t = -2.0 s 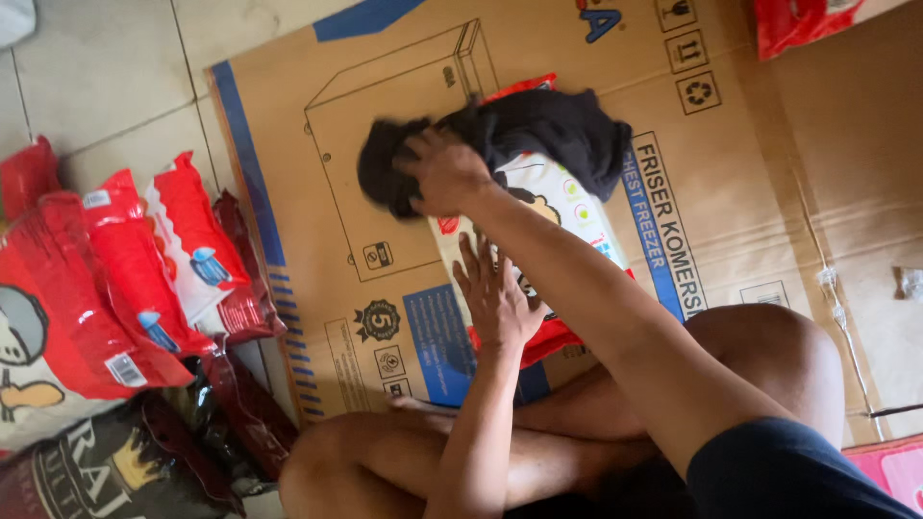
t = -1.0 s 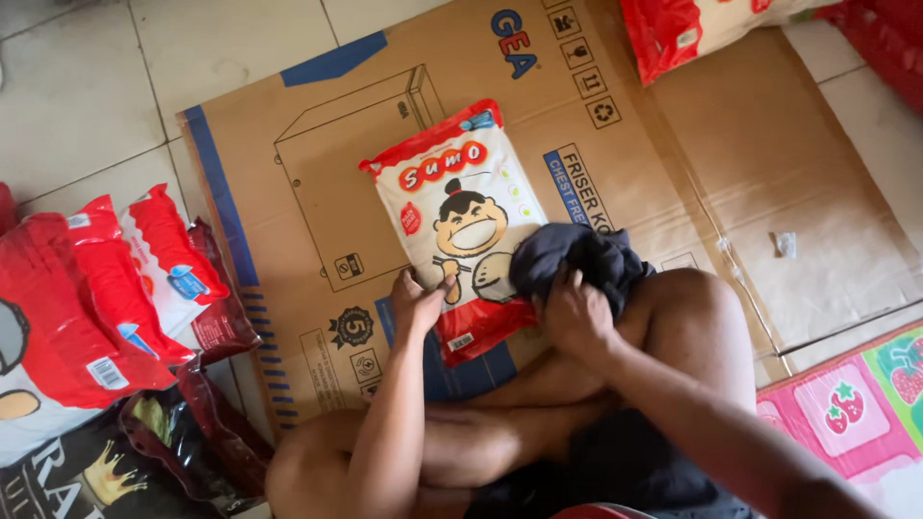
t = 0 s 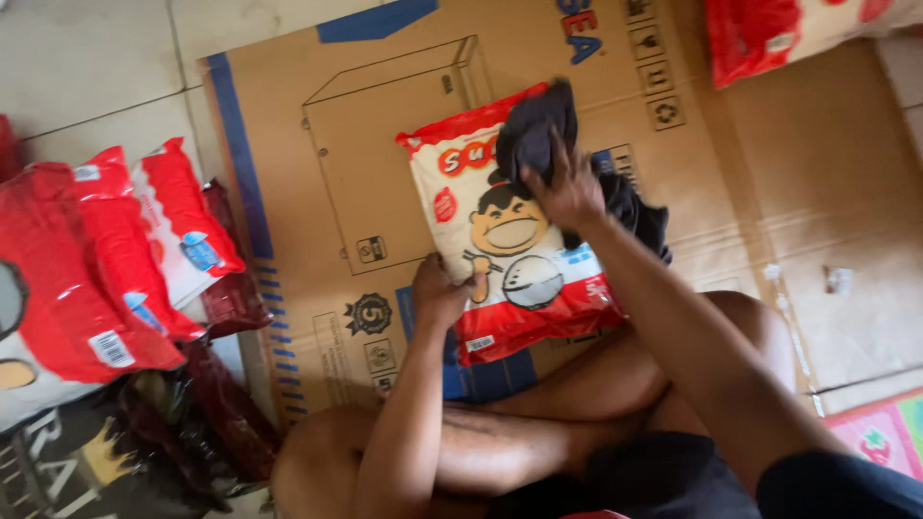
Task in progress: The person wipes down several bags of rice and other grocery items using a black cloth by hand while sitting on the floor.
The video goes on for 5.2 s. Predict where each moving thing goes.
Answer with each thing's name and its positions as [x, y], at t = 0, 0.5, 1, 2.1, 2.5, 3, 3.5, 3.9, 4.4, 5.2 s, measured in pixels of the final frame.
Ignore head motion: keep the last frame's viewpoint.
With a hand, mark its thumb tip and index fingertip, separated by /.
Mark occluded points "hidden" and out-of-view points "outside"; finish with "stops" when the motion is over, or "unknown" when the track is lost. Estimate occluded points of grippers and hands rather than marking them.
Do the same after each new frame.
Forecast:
black cloth: [562, 166] [576, 266] [528, 152] [605, 240] [553, 295] [638, 250] [527, 264] [512, 151] [529, 115] [626, 242]
small red and white Sumo rice bag: [508, 228] [498, 229] [498, 229] [498, 229] [498, 229] [498, 229] [494, 218] [499, 229] [503, 219] [535, 213]
left hand: [489, 284]/[457, 269] [419, 293]/[377, 278] [386, 272]/[360, 257] [373, 277]/[345, 268] [384, 277]/[350, 269] [390, 273]/[355, 267] [479, 336]/[441, 292] [481, 306]/[435, 263] [472, 250]/[441, 240] [544, 312]/[460, 266]
right hand: [515, 172]/[548, 120] [533, 337]/[546, 257] [427, 161]/[446, 116] [614, 359]/[622, 336] [504, 391]/[492, 372] [641, 309]/[684, 287] [498, 321]/[500, 263] [426, 174]/[444, 132] [504, 132]/[530, 87] [642, 232]/[646, 206]

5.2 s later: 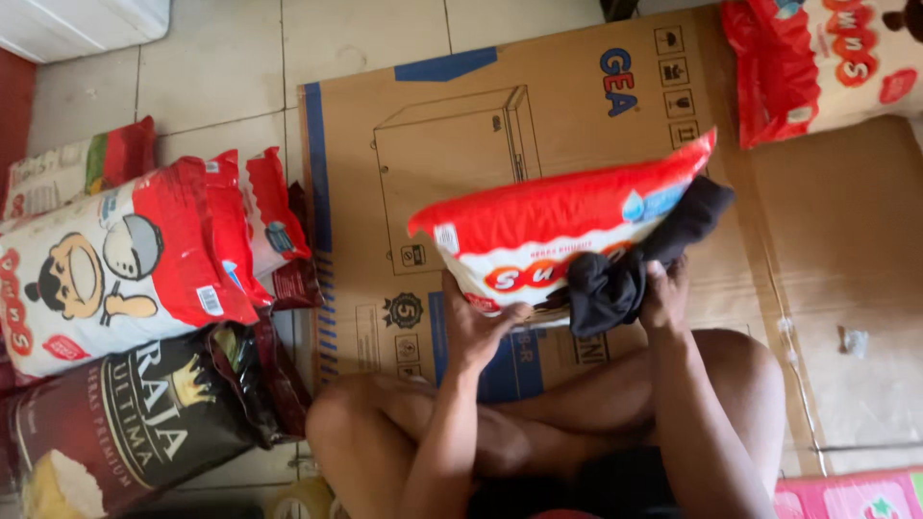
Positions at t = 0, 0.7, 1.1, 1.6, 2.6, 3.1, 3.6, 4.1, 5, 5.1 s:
black cloth: [635, 267] [675, 262] [584, 272] [559, 295] [513, 296] [517, 301] [587, 292] [724, 244] [573, 288] [601, 262]
small red and white Sumo rice bag: [555, 231] [561, 274] [498, 325] [535, 313] [616, 253] [559, 271] [527, 297] [558, 288] [551, 266] [533, 280]
left hand: [548, 310]/[485, 265] [454, 249]/[475, 275] [417, 267]/[466, 290] [426, 327]/[435, 293] [432, 292]/[454, 277] [417, 283]/[449, 306] [414, 289]/[443, 300] [417, 291]/[421, 302] [410, 272]/[430, 288] [415, 264]/[435, 279]
right hand: [649, 258]/[657, 238] [623, 305]/[675, 265] [493, 306]/[486, 256] [458, 313]/[467, 270] [479, 335]/[473, 243] [458, 305]/[501, 261] [549, 283]/[585, 245] [742, 221]/[746, 188] [526, 327]/[539, 286] [572, 303]/[593, 274]

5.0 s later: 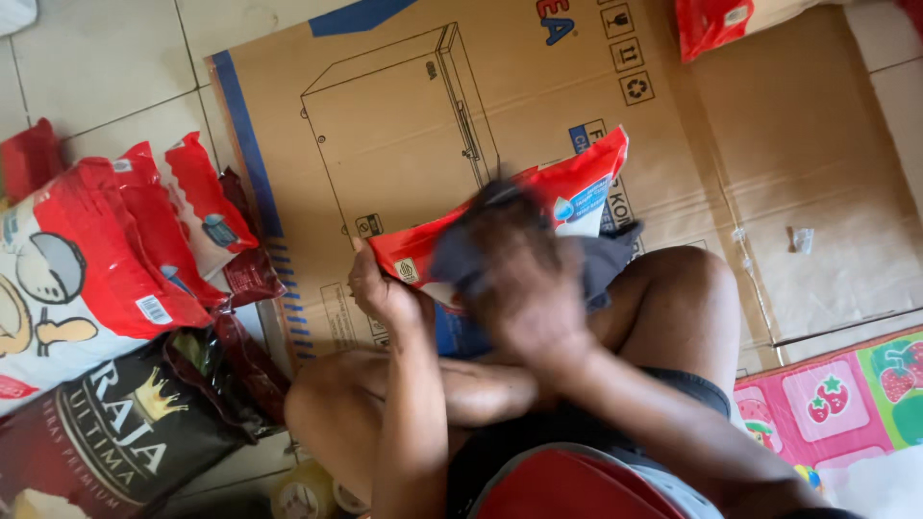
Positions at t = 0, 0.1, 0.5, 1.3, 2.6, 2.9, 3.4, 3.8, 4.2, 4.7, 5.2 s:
black cloth: [519, 248] [542, 217] [506, 247] [477, 275] [656, 211] [636, 215] [584, 229] [583, 232] [642, 194] [612, 210] [616, 249]
small red and white Sumo rice bag: [498, 228] [481, 245] [489, 237] [505, 230] [499, 254] [504, 227] [516, 247] [508, 260] [530, 261] [495, 267] [541, 261]
left hand: [357, 259]/[381, 271] [359, 250]/[383, 261] [358, 255]/[385, 271] [362, 242]/[392, 257] [407, 250]/[401, 253] [502, 206]/[485, 187] [504, 215]/[491, 224] [514, 237]/[499, 249] [507, 231]/[491, 243] [600, 220]/[583, 194] [599, 193]/[580, 210]
right hand: [481, 294]/[485, 251] [521, 262]/[536, 230] [478, 280]/[487, 225] [444, 317]/[426, 268] [665, 195]/[677, 169] [688, 191]/[661, 180] [583, 265]/[593, 249] [534, 260]/[561, 197] [661, 188]/[645, 187] [602, 198]/[606, 196] [627, 236]/[625, 221]

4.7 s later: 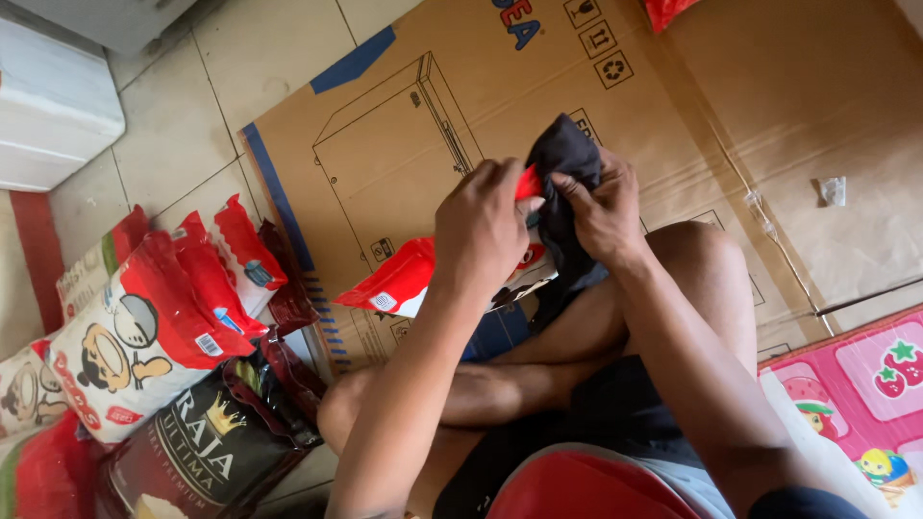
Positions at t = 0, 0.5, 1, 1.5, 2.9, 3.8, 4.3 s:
black cloth: [565, 195] [595, 230] [573, 239] [570, 228] [606, 275] [533, 191] [580, 178]
small red and white Sumo rice bag: [447, 267] [478, 256] [477, 255] [443, 275] [549, 355] [458, 198] [474, 205]
left hand: [540, 208]/[518, 187] [523, 184]/[510, 203] [547, 177]/[538, 194] [561, 189]/[548, 201] [495, 323]/[516, 323] [435, 219]/[425, 221] [480, 314]/[459, 299]
right hand: [552, 185]/[557, 182] [603, 215]/[601, 201] [549, 226]/[560, 232] [564, 228]/[565, 202] [586, 280]/[601, 260] [510, 168]/[530, 154] [595, 159]/[598, 154]

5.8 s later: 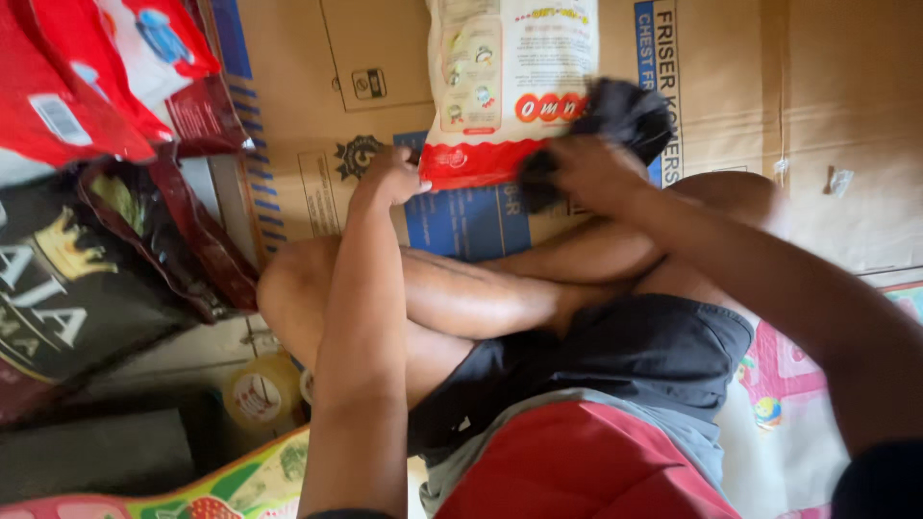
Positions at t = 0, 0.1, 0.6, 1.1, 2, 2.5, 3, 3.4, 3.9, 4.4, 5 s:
black cloth: [609, 133] [656, 121] [526, 138] [542, 114] outside [516, 12] outside [515, 19] outside [527, 95] [729, 70]
small red and white Sumo rice bag: [512, 79] [514, 88] [518, 66] [513, 60] [526, 66] [523, 50] [521, 57] [522, 47] [519, 50] [512, 47] [525, 26]
left hand: [438, 196]/[429, 176] [434, 192]/[426, 178] [408, 190]/[418, 184] [433, 173]/[432, 181] [435, 160]/[430, 166] [426, 111]/[430, 119] [425, 119]/[429, 125] [427, 120]/[431, 128] [431, 159]/[427, 164] [426, 194]/[419, 194] [415, 186]/[412, 188]
right hand: [558, 184]/[550, 181] [603, 157]/[609, 160] [457, 190]/[449, 186] [466, 122]/[469, 75] outside [461, 101]/[444, 92] outside [431, 89]/[436, 82] [433, 15]/outside [456, 191]/[436, 179] [721, 97]/[735, 73]

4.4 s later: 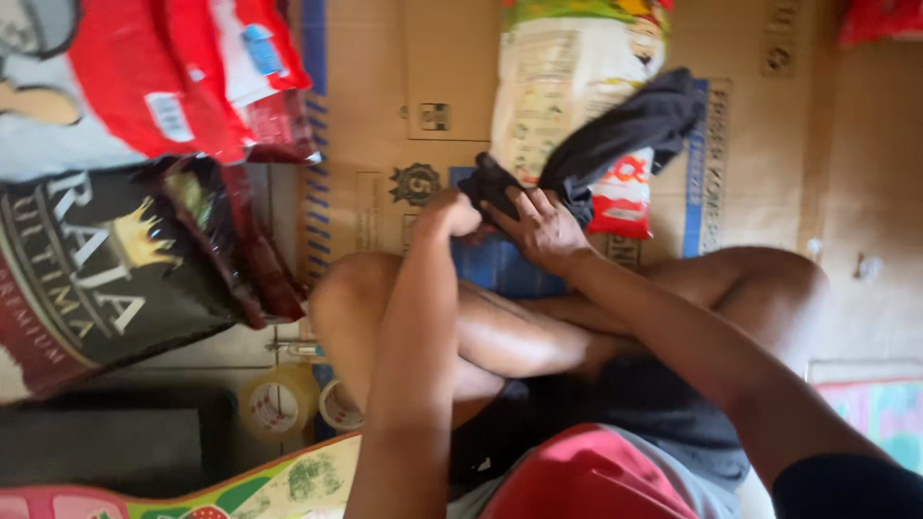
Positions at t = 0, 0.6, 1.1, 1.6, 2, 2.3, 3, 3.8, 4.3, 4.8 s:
black cloth: [591, 151] [781, 153] [747, 170] [748, 109] [735, 111] [759, 46] [731, 1] [727, 145] [736, 237] [727, 225]
small red and white Sumo rice bag: [577, 104] [593, 87] stops
left hand: [480, 229]/[470, 228] [467, 219]/[462, 221] [619, 116]/[603, 55] [620, 115]/[592, 60] [625, 113]/[594, 58] [627, 112]/[599, 59] [623, 113]/[601, 56] [617, 125]/[600, 61] [607, 133]/[595, 66] [608, 128]/[596, 62]
right hand: [508, 231]/[490, 216] [771, 177]/[787, 157] [643, 155]/[659, 118] [688, 3]/outside outside outside outside [655, 112]/[660, 90] [690, 181]/[698, 183] [651, 204]/[673, 210]

